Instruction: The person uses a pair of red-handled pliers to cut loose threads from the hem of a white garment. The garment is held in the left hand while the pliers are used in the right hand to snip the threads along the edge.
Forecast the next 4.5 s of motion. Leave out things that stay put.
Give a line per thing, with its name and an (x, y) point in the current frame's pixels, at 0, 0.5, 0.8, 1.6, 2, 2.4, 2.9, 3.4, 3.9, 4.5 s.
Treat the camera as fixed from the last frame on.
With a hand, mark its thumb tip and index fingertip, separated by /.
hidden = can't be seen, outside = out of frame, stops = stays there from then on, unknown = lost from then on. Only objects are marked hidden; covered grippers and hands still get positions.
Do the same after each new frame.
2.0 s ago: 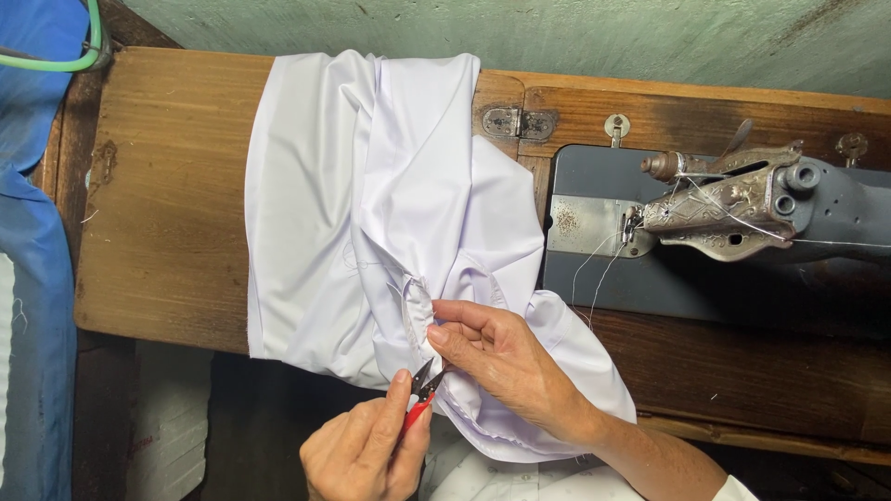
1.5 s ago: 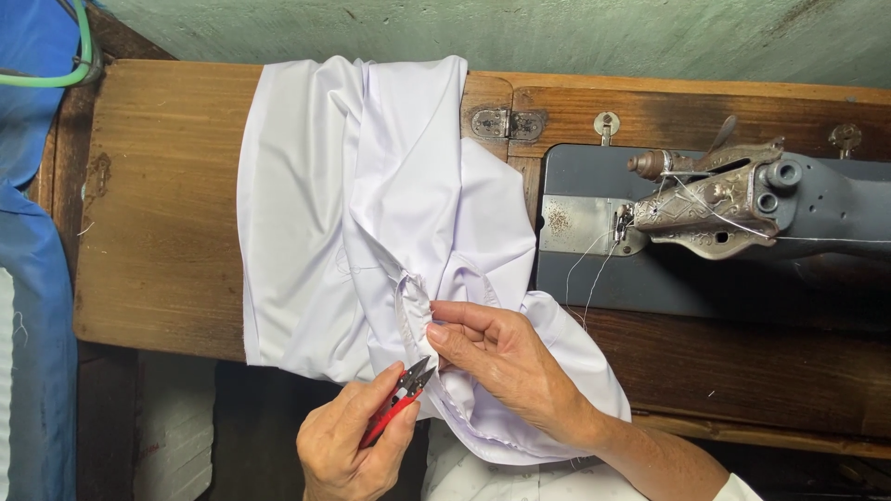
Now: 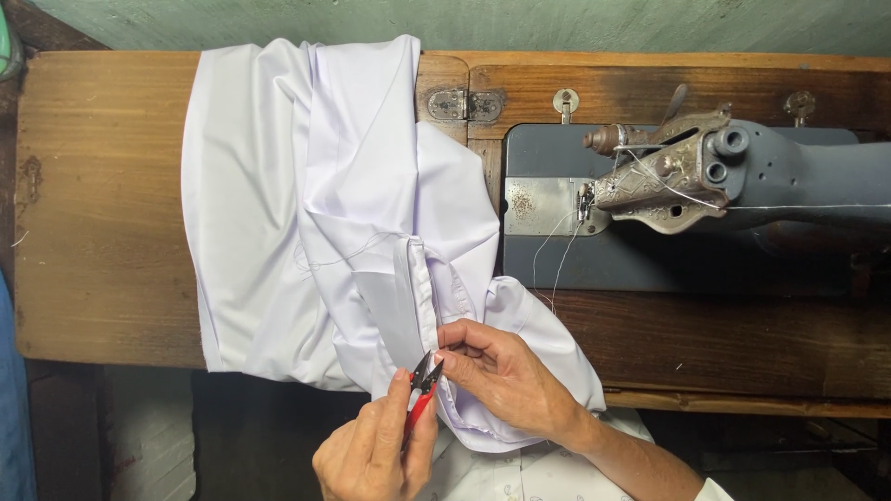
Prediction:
red-handled thread snips: (420, 392) (424, 397) (414, 400) (398, 405) (414, 377) (424, 392) (483, 421) (498, 474) (430, 385) (402, 405)
white garment: (359, 234) (359, 235) (359, 240) (365, 242) (380, 236) (365, 234) (371, 236) (375, 236) (374, 237) (367, 237)
left hand: (428, 395)/(399, 374) (431, 396)/(398, 378) (422, 401)/(386, 387) (410, 404)/(390, 376) (413, 377)/(418, 368) (429, 393)/(407, 370) (479, 424)/(468, 387) (496, 453)/(470, 452) (435, 391)/(414, 364) (411, 408)/(380, 387)
right hand: (438, 356)/(426, 357) (433, 361)/(422, 354) (421, 369)/(410, 367) (430, 364)/(415, 365) (455, 348)/(437, 350) (455, 332)/(440, 328) (451, 347)/(422, 324) (451, 341)/(429, 320) (441, 347)/(418, 327) (423, 350)/(398, 322)

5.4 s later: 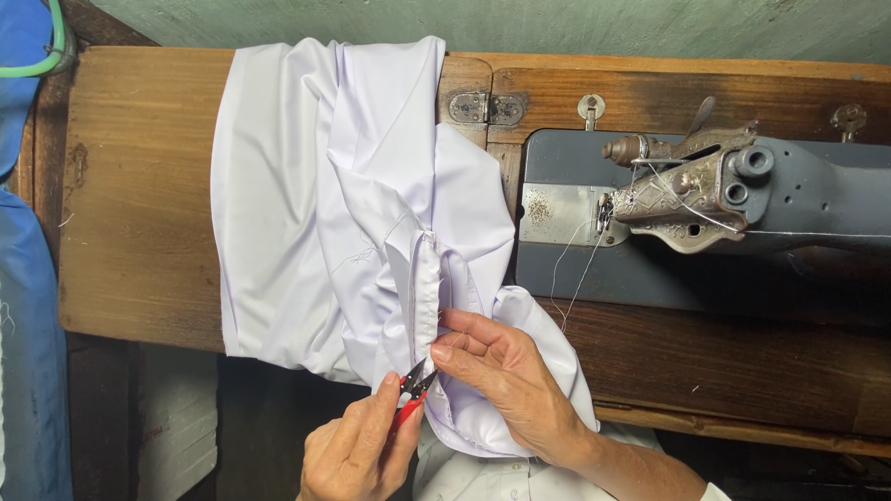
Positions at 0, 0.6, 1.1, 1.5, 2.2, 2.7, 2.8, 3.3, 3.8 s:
red-handled thread snips: (408, 397) (407, 394) (399, 391) (400, 382) (394, 385) (385, 384) (386, 384) stops
left hand: (416, 402)/(389, 377) (414, 402)/(389, 373) (402, 405)/(393, 360) (411, 391)/(396, 351) (401, 395)/(387, 359) (392, 391)/(377, 356) (394, 391)/(379, 355) stops
right hand: (438, 352)/(419, 313) (440, 348)/(422, 313) (438, 347)/(419, 344) (445, 345)/(419, 318) (441, 355)/(435, 312) (436, 351)/(428, 307) stops

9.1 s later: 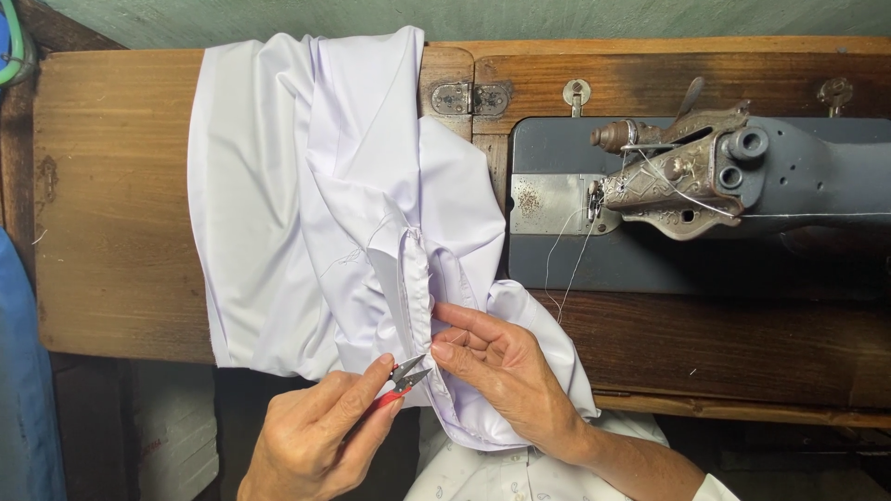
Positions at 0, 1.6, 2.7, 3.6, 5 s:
red-handled thread snips: (393, 388) (384, 404) (348, 316) (379, 349) (426, 428)
left hand: (394, 398)/(388, 360) (398, 400)/(381, 384) (396, 332)/(399, 306) (409, 343)/(383, 382) (448, 421)/(407, 391)
right hand: (440, 351)/(431, 306) (426, 366)/(428, 323) unknown

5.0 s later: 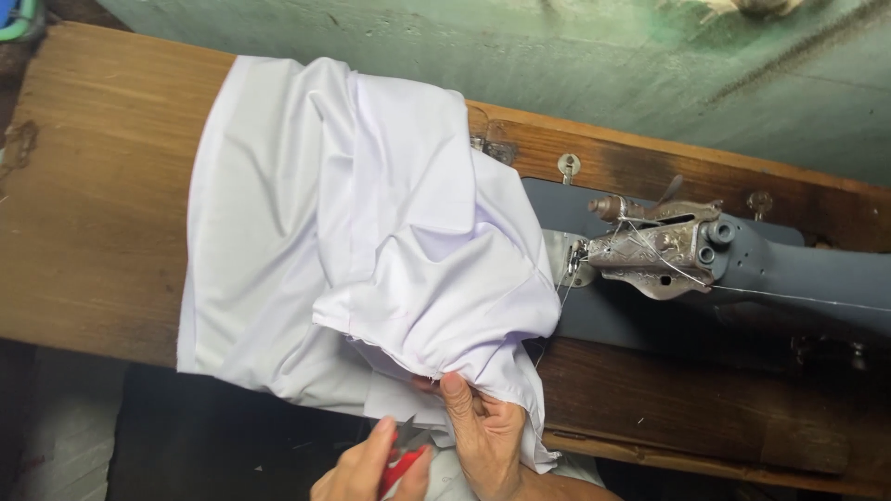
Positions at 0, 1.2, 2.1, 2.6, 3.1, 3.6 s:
red-handled thread snips: (400, 459) (415, 421) (414, 421) (411, 419) (407, 418) (403, 411)
left hand: (421, 454)/(385, 419) (433, 420)/(411, 403) (432, 420)/(401, 393) (425, 418)/(409, 403) (423, 415)/(411, 406) (422, 411)/(400, 389)
right hand: (448, 377)/(434, 361) (444, 382)/(431, 376) (444, 381)/(431, 376) (442, 378)/(426, 377) (439, 380)/(422, 380) (438, 379)/(430, 396)

